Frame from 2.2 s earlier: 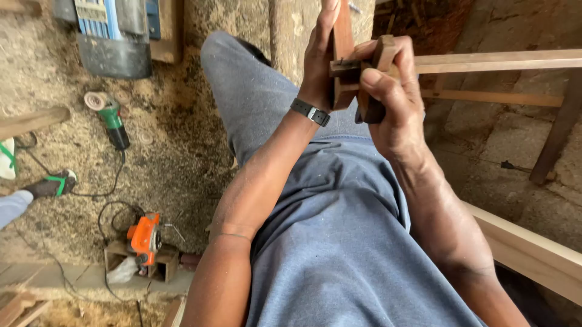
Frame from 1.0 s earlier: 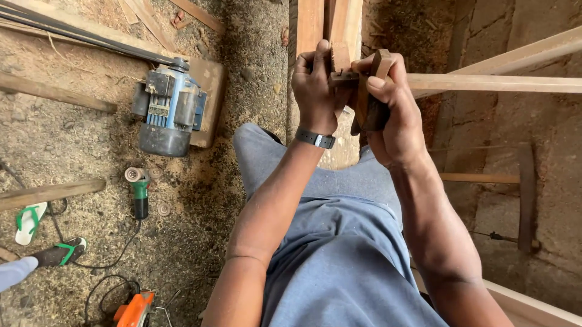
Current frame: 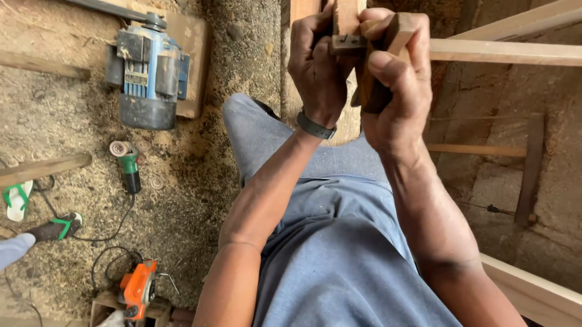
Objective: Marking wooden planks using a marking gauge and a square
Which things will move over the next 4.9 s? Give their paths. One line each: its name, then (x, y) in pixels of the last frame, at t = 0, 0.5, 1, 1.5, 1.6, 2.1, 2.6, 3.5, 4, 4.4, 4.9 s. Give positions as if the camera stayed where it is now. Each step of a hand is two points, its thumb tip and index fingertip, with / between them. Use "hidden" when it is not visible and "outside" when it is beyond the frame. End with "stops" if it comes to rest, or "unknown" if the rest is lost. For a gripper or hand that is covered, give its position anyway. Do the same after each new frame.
wooden marking gauge: (384, 59) (387, 29) (525, 44) (476, 101) (470, 93) (481, 58) (384, 125) (347, 98) (358, 99) (385, 147) (372, 154)
reddish wooden plank: (347, 23) (344, 73) (387, 100) (386, 152) (383, 152) (355, 126) (319, 49) (325, 68) (319, 42) (305, 63) (302, 69)
left hand: (324, 37)/(332, 14) (315, 84)/(327, 41) (401, 109)/(400, 0) (402, 162)/(405, 74) (399, 160)/(402, 78) (320, 147)/(375, 152) (318, 57)/(329, 77) (319, 56)/(334, 79) (315, 65)/(323, 74) (307, 80)/(304, 60) (319, 86)/(296, 74)
right hand: (377, 64)/(381, 37) (398, 6)/outside (526, 74)/(552, 20) (444, 126)/(454, 97) (442, 113)/(451, 88) (503, 44)/(509, 32) (395, 118)/(391, 97) (341, 93)/(341, 87) (366, 82)/(358, 76) (402, 157)/(399, 124) (380, 175)/(381, 125)

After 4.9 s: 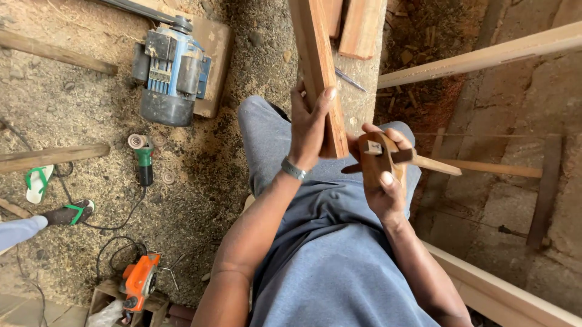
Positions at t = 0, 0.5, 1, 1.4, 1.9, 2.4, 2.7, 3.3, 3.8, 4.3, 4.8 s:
wooden marking gauge: (380, 158) (375, 141) (401, 10) (391, 19) outside (435, 71) (493, 49) (485, 92) (497, 79) (430, 181) (426, 164)
reddish wooden plank: (318, 73) (328, 128) outside outside (356, 30) (336, 34) (386, 119) (390, 152) (376, 137) (275, 32) outside
left hand: (333, 88)/(313, 78) (316, 115)/(322, 102) outside outside (335, 15)/(343, 13) (341, 61)/(325, 17) (419, 103)/(400, 18) (405, 148)/(424, 80) (407, 126)/(379, 52) (265, 25)/(250, 7) outside/(338, 3)
right hand: (386, 178)/(391, 131) (387, 157)/(374, 106) outside outside outside (451, 74)/(463, 43) (509, 66)/(528, 6) (465, 114)/(473, 84) (511, 73)/(524, 56) (412, 182)/(422, 173) (411, 167)/(417, 159)

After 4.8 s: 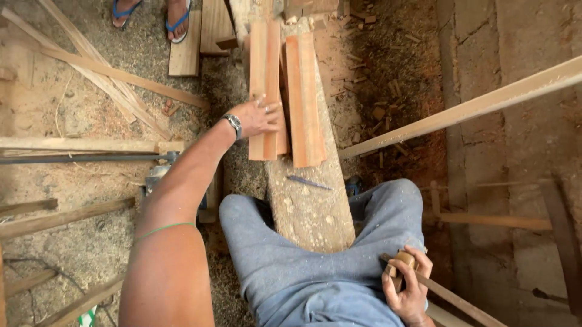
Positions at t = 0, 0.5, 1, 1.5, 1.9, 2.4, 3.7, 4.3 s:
wooden marking gauge: (402, 267) (401, 257) (409, 265) (413, 268) (418, 280) (388, 311) (367, 308) (391, 271)
reddish wooden plank: (265, 89) (266, 159) stops
reddish wooden plank with pale stripe: (305, 98) (309, 89) (297, 73) (215, 226) stops
reddish wooden plank: hidden hidden (305, 99) (303, 92) (325, 122) (268, 209) (289, 263) (276, 311)
left hand: (246, 121)/(279, 126) (322, 115)/(297, 89) (293, 95)/(269, 72) (328, 131)/(301, 104) (331, 168)/(319, 134) (290, 274)/(267, 213) (294, 259)/(278, 211) (245, 310)/(302, 290)
right hand: (387, 274)/(391, 263) (387, 265)/(391, 255) (395, 271)/(399, 260) (398, 273)/(402, 262) (402, 285)/(408, 277) (377, 326)/(383, 299) outside/(367, 270) (407, 276)/(391, 242)

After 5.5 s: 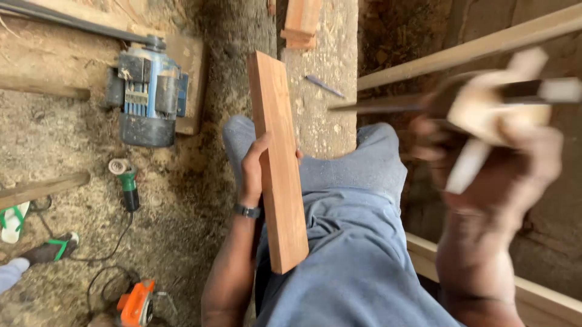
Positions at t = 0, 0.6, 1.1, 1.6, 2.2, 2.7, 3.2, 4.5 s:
wooden marking gauge: (486, 107) (324, 166) (314, 184) (458, 106) (356, 128) (337, 138) (330, 147) (368, 101)
reddish wooden plank: (278, 162) (262, 165) (258, 172) (232, 174) (290, 150) (294, 157) (298, 163) (321, 161)
left hand: (269, 133)/(293, 142) (252, 174)/(291, 122) (239, 159)/(268, 125) (191, 157)/(229, 134) (270, 129)/(306, 122) (309, 140)/(337, 138) (207, 130)/(238, 118) (347, 145)/(304, 77)
right hand: (510, 120)/(499, 65) (314, 196)/(330, 156) (341, 205)/(335, 147) (447, 155)/(448, 160) (398, 154)/(395, 154) (371, 149)/(387, 124) (321, 159)/(316, 120) (347, 130)/(356, 84)

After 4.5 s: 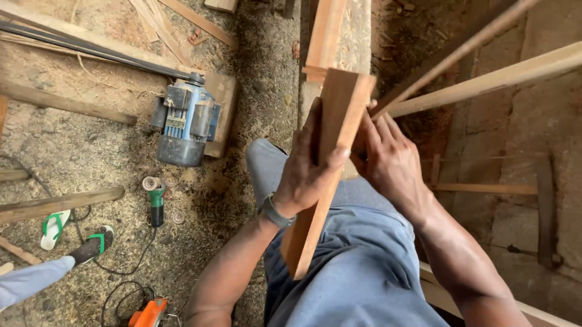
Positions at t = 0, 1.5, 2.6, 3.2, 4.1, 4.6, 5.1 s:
wooden marking gauge: (371, 123) outside (472, 193) (415, 159) outside outside outside
reddish wooden plank: (326, 168) (445, 207) (339, 129) (324, 140) (478, 226) (477, 232) (470, 231)
left hand: (347, 151)/(315, 98) (499, 169)/(483, 139) (348, 116)/(333, 66) (329, 121)/(314, 72) (555, 168)/(547, 129) (551, 175)/(544, 133) (534, 183)/(530, 137)
right hand: (353, 148)/(360, 107) outside (494, 208)/(452, 167) (428, 159)/(416, 149) outside outside outside

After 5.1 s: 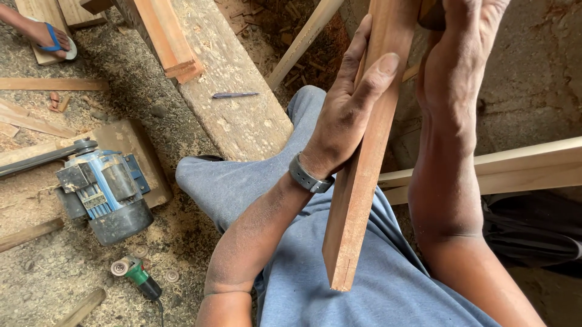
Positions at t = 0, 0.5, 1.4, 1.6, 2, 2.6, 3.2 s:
wooden marking gauge: (431, 13) (391, 11) outside (389, 0) outside outside (384, 3)
reddish wooden plank: (371, 141) (325, 124) (344, 129) (346, 130) (347, 131) (344, 133) (264, 119)
left hand: (386, 65)/(369, 19) (309, 52)/(296, 10) (339, 61)/(326, 22) (343, 56)/(329, 18) (344, 59)/(327, 21) (342, 60)/(327, 19) (227, 48)/(257, 49)
right hand: outside (405, 11)/(406, 2) outside outside outside outside outside

